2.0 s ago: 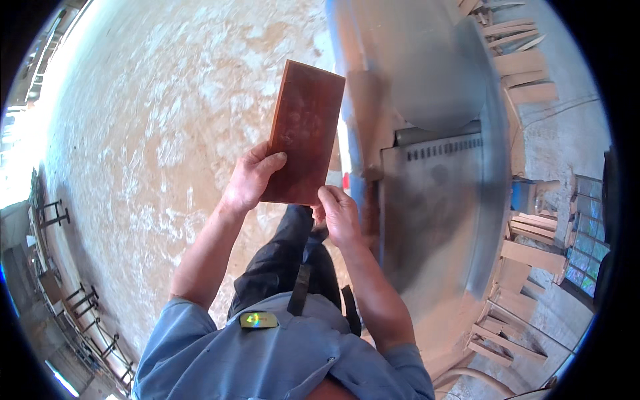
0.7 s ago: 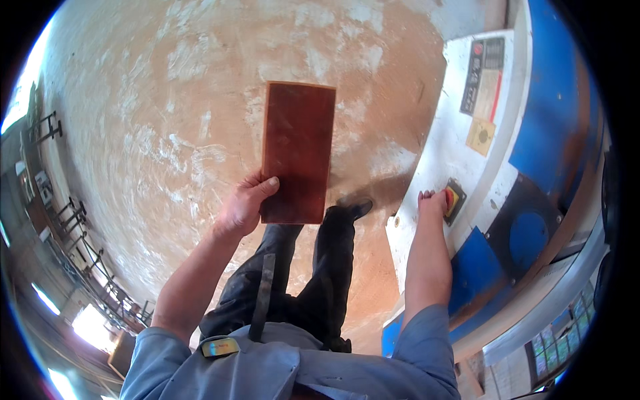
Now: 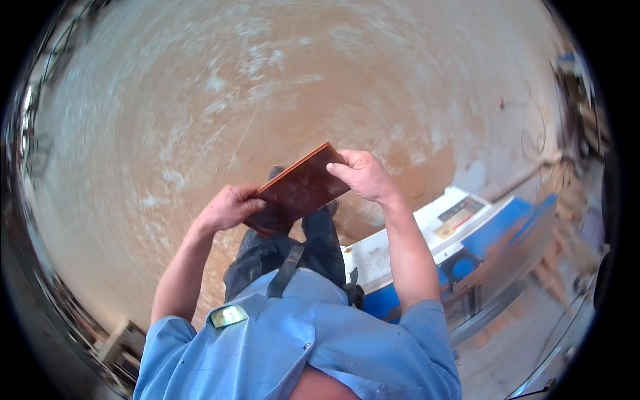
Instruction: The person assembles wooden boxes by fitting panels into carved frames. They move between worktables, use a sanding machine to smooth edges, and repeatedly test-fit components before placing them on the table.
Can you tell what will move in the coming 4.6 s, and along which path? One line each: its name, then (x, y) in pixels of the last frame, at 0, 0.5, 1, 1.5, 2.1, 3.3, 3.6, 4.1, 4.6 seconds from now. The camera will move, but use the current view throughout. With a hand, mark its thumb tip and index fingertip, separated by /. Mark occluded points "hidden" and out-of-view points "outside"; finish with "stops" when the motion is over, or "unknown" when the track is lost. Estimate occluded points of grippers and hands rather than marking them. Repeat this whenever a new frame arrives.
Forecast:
glossy red-brown wooden panel: (298, 190) (104, 198) (62, 215) (54, 196) (28, 199) (18, 203) (17, 202) (16, 212) (16, 205)
left hand: (262, 203)/(268, 198) (88, 221)/(91, 214) (74, 248)/(73, 246) (72, 232)/(72, 230) (32, 221)/(33, 219) (17, 214)/(17, 213) (16, 213)/(16, 212) (18, 221)/(19, 221) (16, 214)/(17, 214)
right hand: (330, 169)/(325, 159) (116, 152)/(116, 151) (48, 189)/(52, 194) (37, 172)/(43, 174) (24, 176)/(26, 179) (17, 188)/(18, 189) (17, 189)/(18, 190) (14, 202)/(15, 203) (16, 196)/(17, 196)

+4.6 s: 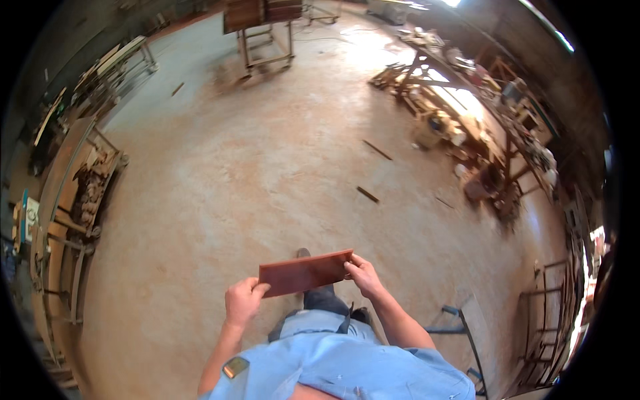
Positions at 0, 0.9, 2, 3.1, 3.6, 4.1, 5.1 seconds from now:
glossy red-brown wooden panel: (305, 273) (204, 71) (189, 24) (205, 1) outside outside outside
left hand: (264, 288)/(261, 285) (182, 75)/(180, 80) (178, 27)/(177, 29) (195, 7)/(194, 8) outside stops
right hand: (345, 265)/(339, 258) (227, 66)/(224, 68) (200, 21)/(199, 23) (209, 0)/(209, 1) outside outside outside

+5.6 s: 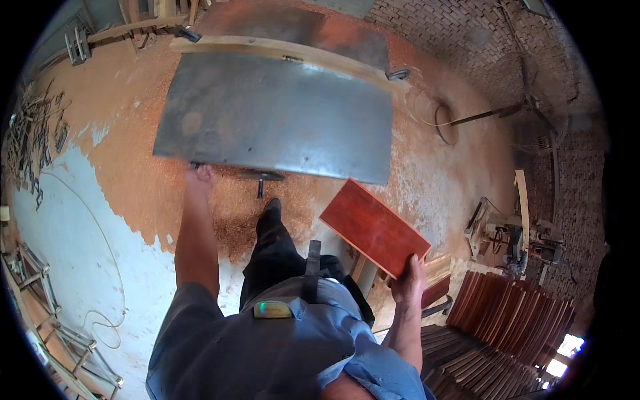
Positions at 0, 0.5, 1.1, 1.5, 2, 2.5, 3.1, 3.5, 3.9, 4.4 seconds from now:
glossy red-brown wooden panel: (374, 228) (371, 123) (357, 96) (348, 92) (327, 87) (313, 83) (277, 75) (244, 71) (198, 78) (199, 82)
left hand: (189, 158)/(204, 157) (191, 175)/(192, 177) (357, 121)/(344, 99) (351, 118)/(333, 93) (326, 110)/(309, 85) (310, 106)/(294, 81) (272, 98)/(254, 74) (240, 91)/(223, 70) (148, 161)/(157, 167) (205, 160)/(213, 156)
right hand: (415, 257)/(413, 243) (413, 130)/(404, 126) (392, 122)/(388, 112) (366, 120)/(360, 107) (342, 112)/(336, 101) (327, 108)/(320, 96) (287, 98)/(282, 90) (253, 93)/(247, 85) (203, 88)/(202, 75) (202, 84)/(209, 57)

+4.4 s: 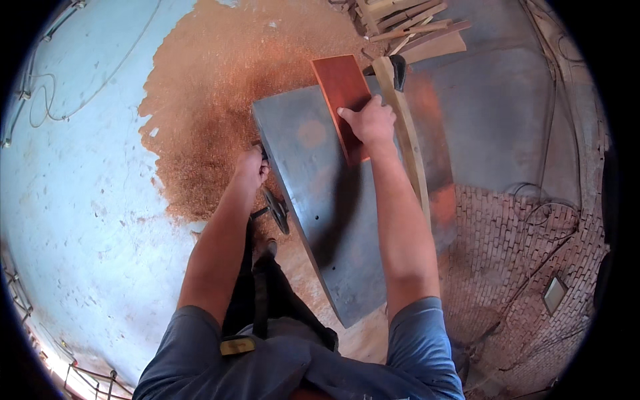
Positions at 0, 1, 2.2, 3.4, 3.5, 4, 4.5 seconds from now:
glossy red-brown wooden panel: (347, 105) (39, 273) hidden hidden hidden hidden hidden
left hand: (259, 144)/(268, 151) (50, 295)/(48, 286) (68, 380)/(68, 378) unknown
right hand: (348, 111)/(377, 103) (42, 269)/(42, 268) unknown

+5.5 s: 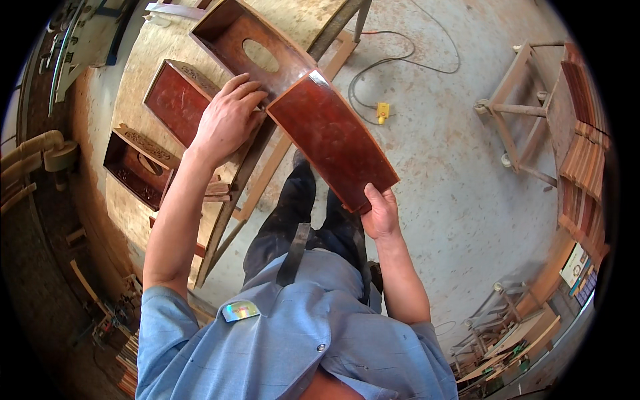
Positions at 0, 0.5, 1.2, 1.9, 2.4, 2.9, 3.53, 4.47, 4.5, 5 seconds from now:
glossy red-brown wooden panel: (332, 140) (334, 138) (321, 119) (318, 117) (304, 100) (287, 81) (270, 62) (262, 56) (262, 56) (256, 51)
left hand: (255, 113)/(264, 93) (263, 112)/(265, 94) (233, 71)/(235, 39) (217, 18)/(209, 9) (217, 18)/(210, 11) (215, 14)/(211, 10) (212, 14)/(212, 10) (218, 13)/(217, 11) stops
right hand: (370, 183)/(364, 167) (372, 182)/(366, 165) (360, 158)/(354, 145) (360, 155)/(357, 140) (349, 135)/(347, 119) (330, 109)/(327, 98) (312, 90)/(307, 87) (293, 103)/(301, 123) (292, 101)/(300, 122) (284, 93)/(294, 113)

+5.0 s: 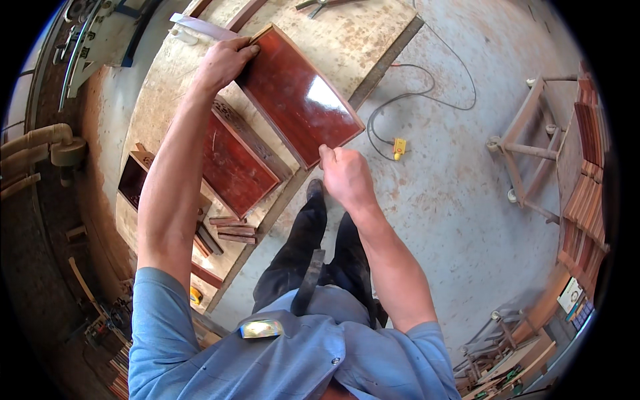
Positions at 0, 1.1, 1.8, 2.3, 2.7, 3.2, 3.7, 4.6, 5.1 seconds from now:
left hand: (255, 47)/(253, 39) (255, 45)/(252, 42) (234, 53)/(239, 50) (257, 37)/(255, 36) (256, 37)/(254, 37) (254, 39)/(251, 37) (253, 36)/(254, 36) (256, 43)/(255, 35) (259, 42)/(260, 39)

